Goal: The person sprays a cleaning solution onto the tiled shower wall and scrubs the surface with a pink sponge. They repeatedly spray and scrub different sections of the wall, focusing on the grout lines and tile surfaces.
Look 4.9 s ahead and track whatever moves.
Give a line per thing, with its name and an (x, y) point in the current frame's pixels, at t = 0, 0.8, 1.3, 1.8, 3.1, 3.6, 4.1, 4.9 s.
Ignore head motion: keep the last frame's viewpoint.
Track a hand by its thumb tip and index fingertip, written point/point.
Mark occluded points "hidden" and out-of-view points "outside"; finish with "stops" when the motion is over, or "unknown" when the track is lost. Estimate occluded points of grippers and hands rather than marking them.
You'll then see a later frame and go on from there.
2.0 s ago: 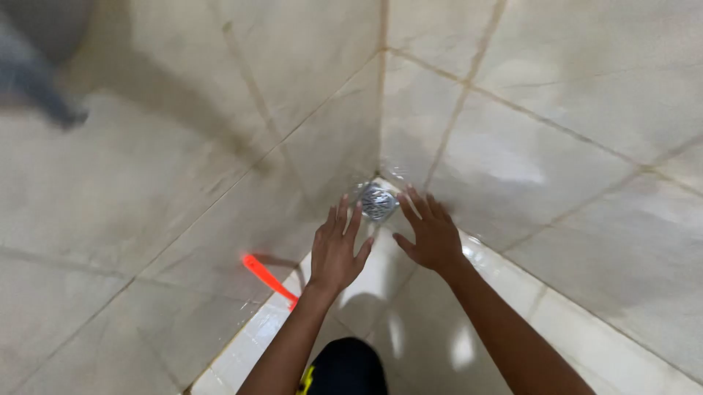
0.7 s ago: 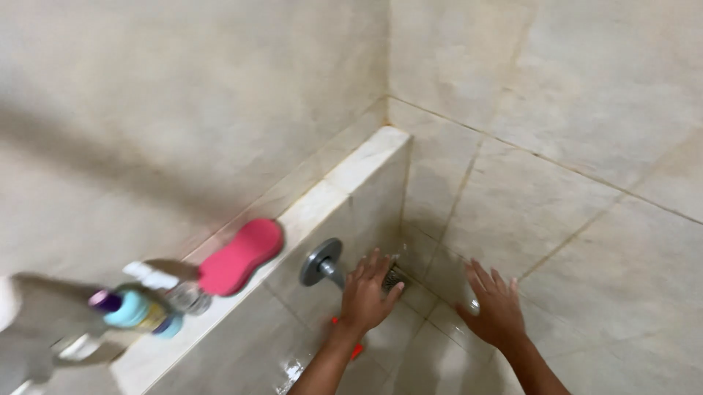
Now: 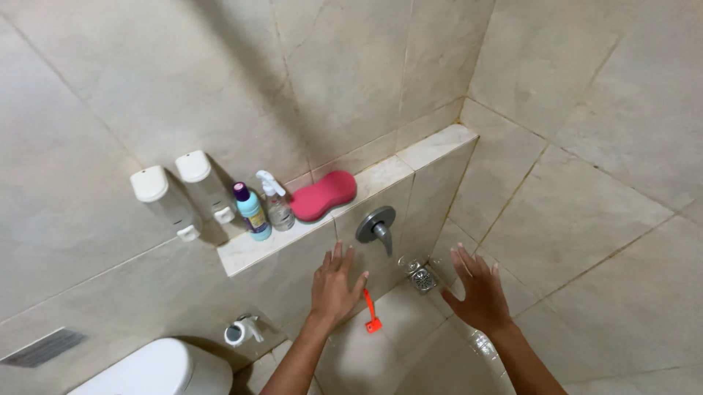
pink sponge: (323, 195) (323, 195) (325, 214) (330, 214) (342, 221) (347, 216) (345, 217) (355, 212)
left hand: (365, 275)/(350, 248) (325, 249)/(312, 217) (333, 243)/(323, 216) (336, 238)/(329, 214) (346, 236)/(353, 220) (348, 230)/(344, 207) (348, 230)/(344, 211) (352, 227)/(353, 211)
right hand: (442, 292)/(452, 248) (350, 256)/(351, 217) (330, 233)/(322, 217) (335, 226)/(331, 220) (351, 240)/(348, 207) (354, 238)/(357, 209) (359, 234)/(351, 207) (373, 228)/(367, 210)

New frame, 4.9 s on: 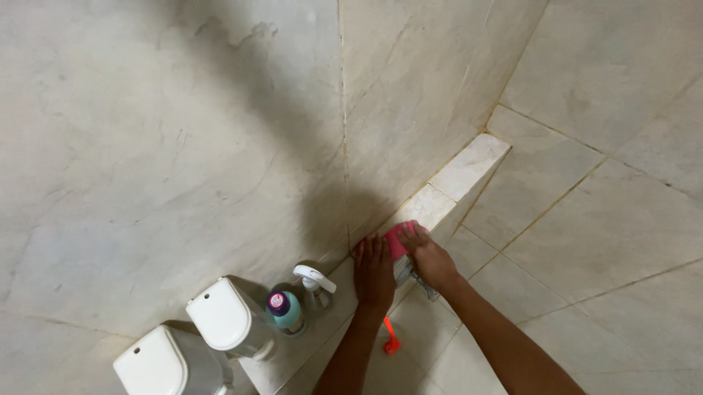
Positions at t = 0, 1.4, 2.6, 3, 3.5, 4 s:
pink sponge: (393, 242) (408, 269) stops
clear spray bottle with white trigger: (316, 295) (316, 295) (370, 288) (428, 301) (471, 306) (467, 324)
left hand: (388, 259)/(385, 239) (392, 351)/(356, 322) (385, 352)/(343, 322) (444, 310)/(429, 277) (506, 307)/(488, 270) (515, 315)/(518, 287)
right hand: (410, 253)/(398, 232) (368, 311)/(367, 266) (367, 324)/(359, 290) (431, 327)/(421, 291) (469, 329)/(475, 291) (470, 350)/(466, 316)

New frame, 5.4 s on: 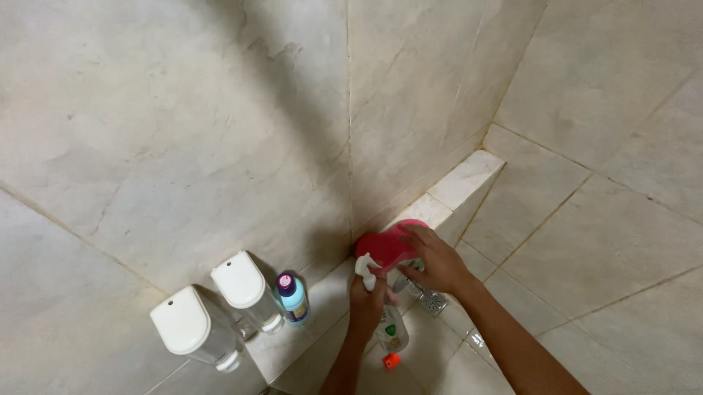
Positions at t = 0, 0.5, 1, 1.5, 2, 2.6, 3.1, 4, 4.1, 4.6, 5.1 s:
pink sponge: (392, 244) (389, 241) (398, 243) (534, 262) outside outside outside hidden hidden outside hidden
clear spray bottle with white trigger: (386, 313) (379, 304) (385, 302) (473, 313) (687, 389) outside outside outside outside outside outside
left hand: (384, 278)/(387, 278) (383, 268)/(383, 268) (390, 265)/(390, 266) (480, 277)/(480, 271) (693, 349)/(698, 339) outside outside outside outside outside outside
right hand: (402, 269)/(399, 233) (388, 272)/(384, 229) (397, 266)/(393, 234) (514, 281)/(533, 241) outside outside outside unknown

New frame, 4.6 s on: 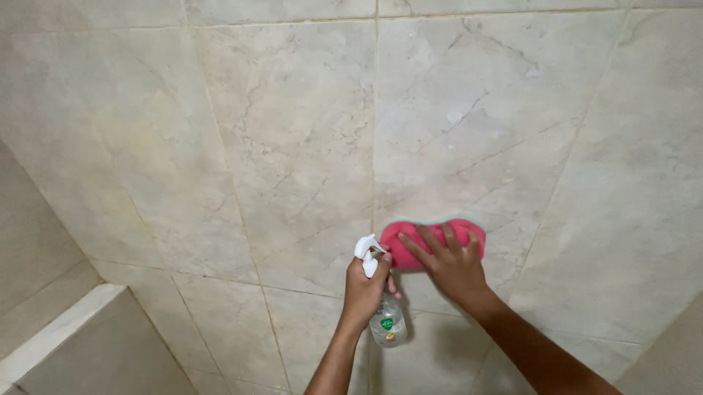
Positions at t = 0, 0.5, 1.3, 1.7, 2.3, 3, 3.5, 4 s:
pink sponge: (432, 245) (539, 186) (537, 234) (527, 259) (625, 163) (547, 301) (601, 232) (612, 218)
clear spray bottle with white trigger: (383, 304) (438, 300) (462, 307) (457, 317) (506, 318) (493, 328) (501, 350) (506, 350)
left hand: (389, 254)/(391, 252) (451, 251)/(450, 247) (473, 255)/(471, 256) (470, 267)/(470, 266) (532, 269)/(524, 280) (516, 281)/(512, 285) (525, 302)/(524, 306) (532, 304)/(531, 308)
right hand: (427, 255)/(403, 231) (522, 209)/(513, 167) (520, 256)/(513, 220) (519, 276)/(499, 247) (593, 189)/(611, 134) (535, 309)/(521, 285) (590, 253)/(588, 211) (598, 239)/(600, 197)

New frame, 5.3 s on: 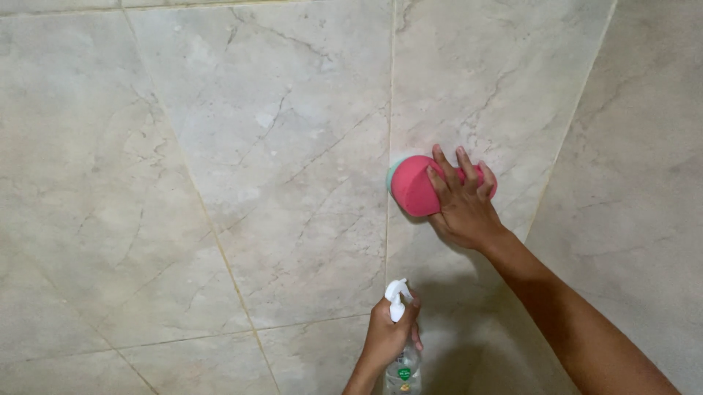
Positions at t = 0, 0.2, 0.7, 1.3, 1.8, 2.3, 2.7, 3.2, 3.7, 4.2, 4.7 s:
pink sponge: (442, 184) (446, 181) (444, 209) (438, 267) (453, 151) (426, 277) (433, 271) (439, 173) (418, 293) (440, 262) (479, 174)
clear spray bottle with white trigger: (401, 353) (402, 353) (397, 355) (392, 357) (390, 341) (379, 347) (373, 355) (367, 354) (362, 361) (368, 367) (420, 343)
left hand: (417, 301)/(418, 303) (419, 300)/(419, 304) (411, 301)/(411, 302) (406, 302)/(405, 302) (404, 286)/(402, 297) (393, 293)/(392, 296) (388, 302)/(389, 305) (385, 302)/(381, 316) (378, 309)/(377, 315) (386, 318)/(388, 316) (441, 295)/(437, 300)
right hand: (429, 211)/(428, 166) (431, 210)/(432, 164) (429, 237)/(428, 196) (433, 271)/(412, 260) (451, 174)/(443, 126) (423, 281)/(406, 265) (430, 277)/(412, 260) (437, 192)/(423, 157) (411, 302)/(400, 289) (436, 273)/(422, 254) (474, 187)/(454, 164)

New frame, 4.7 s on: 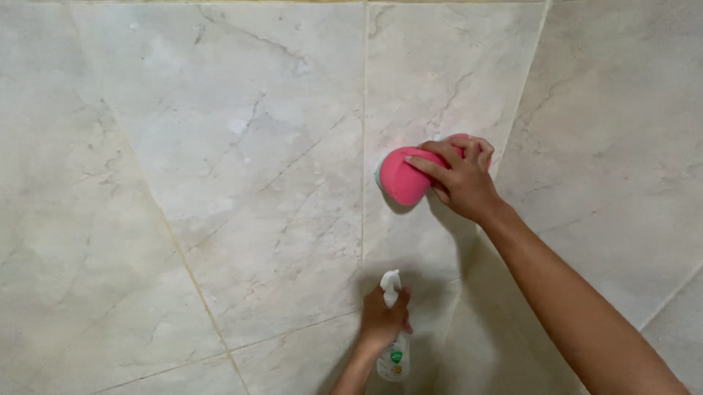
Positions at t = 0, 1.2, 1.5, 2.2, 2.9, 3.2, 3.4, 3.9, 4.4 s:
pink sponge: (431, 168) (462, 199) (478, 135) (461, 258) (493, 110) (504, 85) (493, 127) (472, 238) (551, 27)
clear spray bottle with white trigger: (393, 339) (437, 326) (453, 310) (441, 329) (454, 280) (453, 261) (454, 264) (458, 265) (462, 233)
left hand: (408, 289)/(406, 295) (443, 282)/(444, 281) (464, 265)/(462, 279) (451, 281)/(448, 287) (462, 232)/(461, 235) (462, 211)/(457, 228) (463, 214)/(459, 223) (468, 216)/(464, 221) (473, 179)/(470, 185)
right hand: (427, 180)/(407, 160) (457, 205)/(441, 191) (475, 150)/(457, 124) (451, 269)/(445, 258) (485, 130)/(470, 96) (494, 112)/(485, 67) (476, 154)/(478, 113) (457, 248)/(452, 228) (537, 58)/outside

